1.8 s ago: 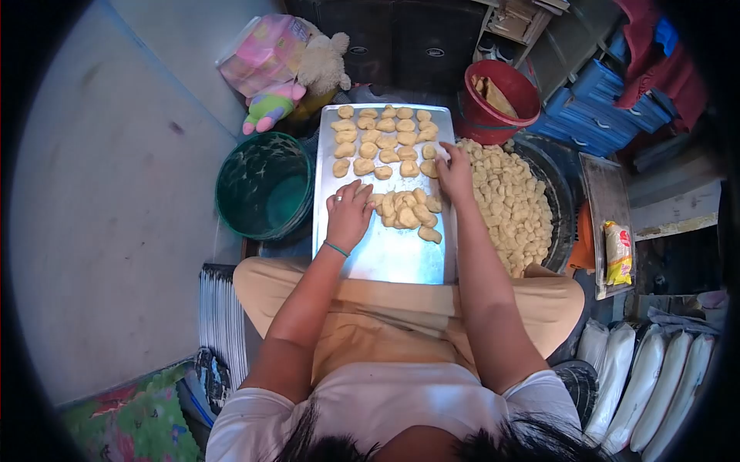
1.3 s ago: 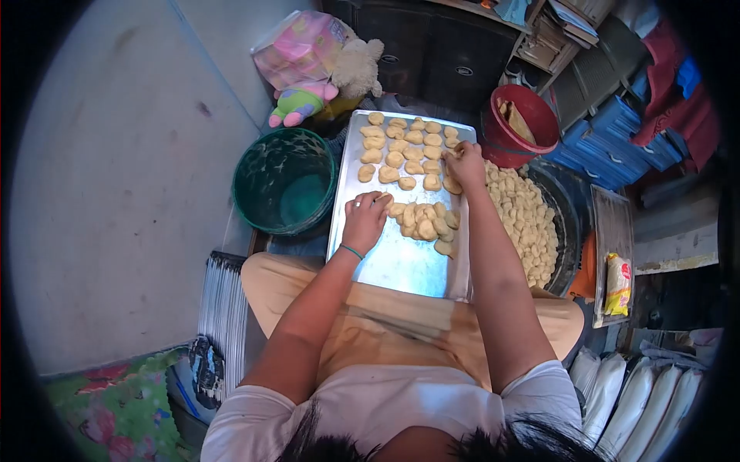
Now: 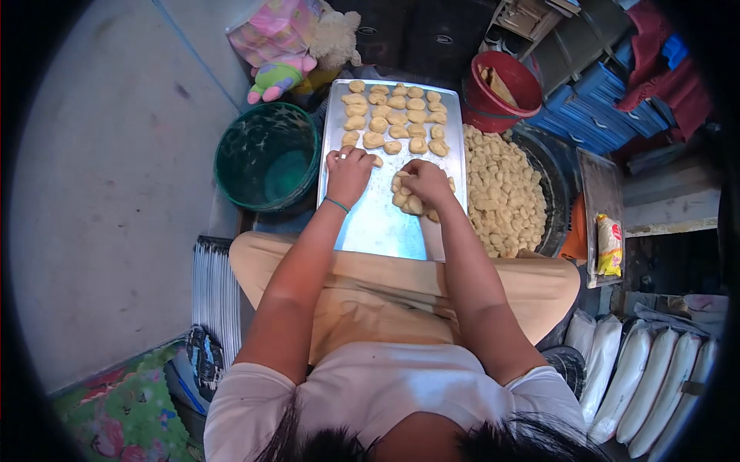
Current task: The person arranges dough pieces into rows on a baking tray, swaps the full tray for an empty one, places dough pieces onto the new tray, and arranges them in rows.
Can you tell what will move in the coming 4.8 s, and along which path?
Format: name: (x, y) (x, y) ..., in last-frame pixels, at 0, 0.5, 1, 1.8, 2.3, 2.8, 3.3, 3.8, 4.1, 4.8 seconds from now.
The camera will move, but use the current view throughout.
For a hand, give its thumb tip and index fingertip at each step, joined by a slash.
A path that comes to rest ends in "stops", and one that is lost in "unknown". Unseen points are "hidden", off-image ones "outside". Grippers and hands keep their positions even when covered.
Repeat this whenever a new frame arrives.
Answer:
left hand: (367, 171)/(372, 158) (396, 174)/(399, 163) (416, 168)/(416, 160) (365, 194)/(368, 184) (366, 184)/(365, 172) (395, 202)/(397, 188) (402, 181)/(399, 172) (430, 191)/(432, 183) (432, 192)/(438, 186) (355, 201)/(359, 187)
right hand: (402, 179)/(405, 174) (420, 154)/(423, 148) (434, 172)/(439, 159) (417, 193)/(420, 184) (406, 235)/(406, 207) (407, 214)/(413, 188) (421, 203)/(427, 183) (437, 192)/(450, 178) (437, 217)/(448, 200) (379, 204)/(380, 191)

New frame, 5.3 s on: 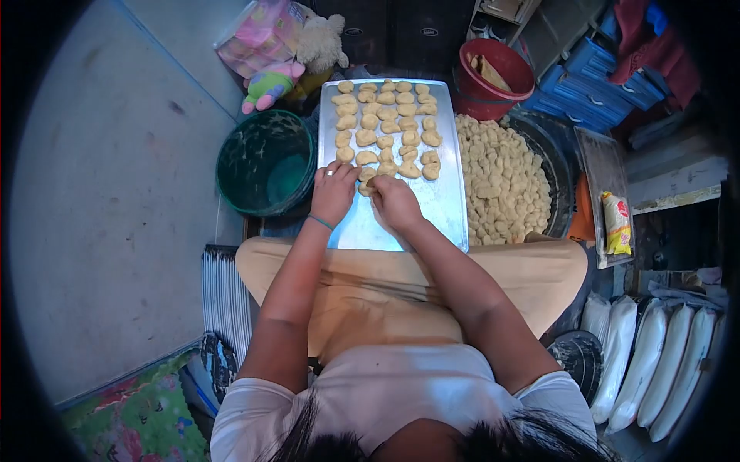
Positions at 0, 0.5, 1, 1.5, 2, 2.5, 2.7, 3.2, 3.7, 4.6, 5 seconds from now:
dough piece: hidden hidden (418, 232) (393, 223) (367, 213) (356, 207) stops
left hand: (352, 184)/(359, 169) (371, 199)/(374, 184) (402, 197)/(407, 186) (405, 244)/(409, 229) (362, 216)/(362, 202) (352, 217)/(358, 201) (360, 219)/(360, 204) (357, 213)/(352, 198) stops
right hand: (374, 197)/(373, 186) (387, 201)/(396, 183) (424, 228)/(423, 215) (419, 252)/(422, 230) (432, 200)/(429, 196) (431, 193)/(428, 185) (443, 158)/(447, 144) (434, 127)/(430, 121) (417, 121)/(417, 118) (459, 237)/(482, 223) (465, 230)/(470, 211)

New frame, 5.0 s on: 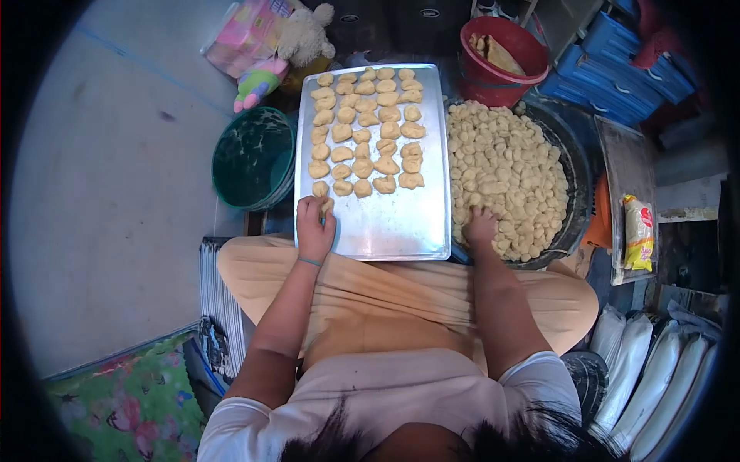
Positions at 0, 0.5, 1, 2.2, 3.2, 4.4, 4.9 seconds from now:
small handful of dough pieces: hidden (517, 199) (365, 221) (334, 258) (332, 259) (328, 255) (316, 251)
left hand: (327, 213)/(325, 198) (339, 236)/(332, 219) (343, 197)/(372, 184) (316, 230)/(346, 243) (324, 241)/(349, 234) (318, 234)/(333, 234) (305, 234)/(317, 232)
right hand: (466, 228)/(473, 208) (510, 198)/(518, 192) (370, 237)/(364, 213) (360, 205)/(363, 191) (389, 220)/(381, 206) (387, 216)/(382, 206) (341, 221)/(334, 209)

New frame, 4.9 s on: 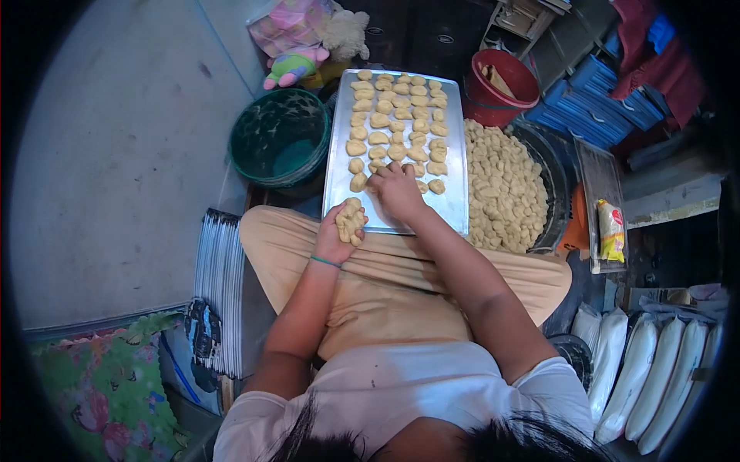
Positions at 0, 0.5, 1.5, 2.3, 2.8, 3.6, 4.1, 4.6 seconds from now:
small handful of dough pieces: (350, 221) (349, 221) (363, 232) (365, 234) (367, 242) (396, 227) (399, 229) (400, 242)
dough piece: hidden hidden hidden hidden (403, 207) (419, 202) stops
dough piece: hidden hidden hidden hidden hidden hidden (402, 221) (446, 203)
left hand: (341, 203)/(354, 201) (340, 203)/(353, 202) (358, 211)/(369, 206) (360, 219)/(374, 201) (368, 224)/(377, 216) (393, 221)/(398, 205) (394, 231)/(399, 203) (401, 234)/(410, 212)
right hand: (379, 194)/(373, 182) (356, 188)/(358, 176) (382, 201)/(378, 190) (377, 222)/(369, 210) (407, 214)/(403, 203) (414, 219)/(417, 201) (424, 218)/(426, 196) (453, 210)/(448, 203)

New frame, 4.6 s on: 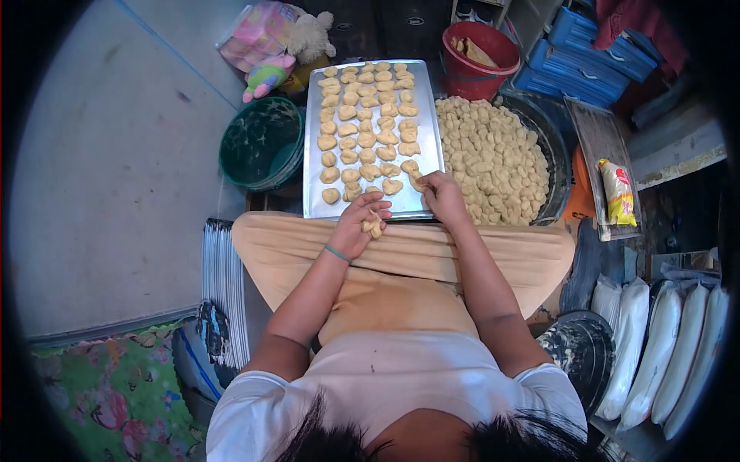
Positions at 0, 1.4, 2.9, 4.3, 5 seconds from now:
metal baking tray: hidden hidden hidden (289, 216) (374, 135)
small handful of dough pieces: (372, 226) (358, 235) hidden hidden hidden
left hand: (372, 218)/(380, 196) (360, 222)/(371, 205) (257, 283)/(241, 279) (253, 199)/(230, 187) (303, 176)/(300, 174)
right hand: (427, 188)/(421, 181) (407, 121)/(411, 108) (268, 272)/(254, 255) (323, 231)/(311, 210) (431, 131)/(442, 124)

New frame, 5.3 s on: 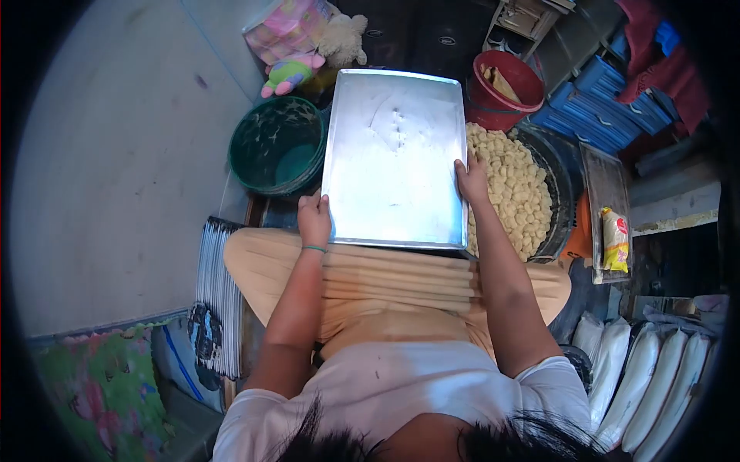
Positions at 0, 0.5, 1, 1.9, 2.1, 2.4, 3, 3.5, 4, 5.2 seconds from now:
large handful of dough pieces: hidden hidden hidden hidden hidden (500, 222) (526, 181) (422, 134) (399, 159) (399, 159)
left hand: (326, 198)/(323, 190) (323, 198)/(319, 188) (508, 171)/(505, 161) (496, 220)/(496, 201) (508, 198)/(504, 175) (493, 234)/(498, 205) (523, 186)/(520, 177) (417, 152)/(408, 125) (363, 121)/(362, 98) (379, 83)/(379, 74)
right hand: (454, 160)/(466, 147) (387, 145)/(403, 117) (514, 206)/(534, 208) (508, 214)/(509, 206) (511, 194)/(525, 188) (502, 235)/(510, 204) (527, 189)/(535, 173) (427, 150)/(432, 116) (406, 123)/(409, 100) (402, 94)/(404, 79)

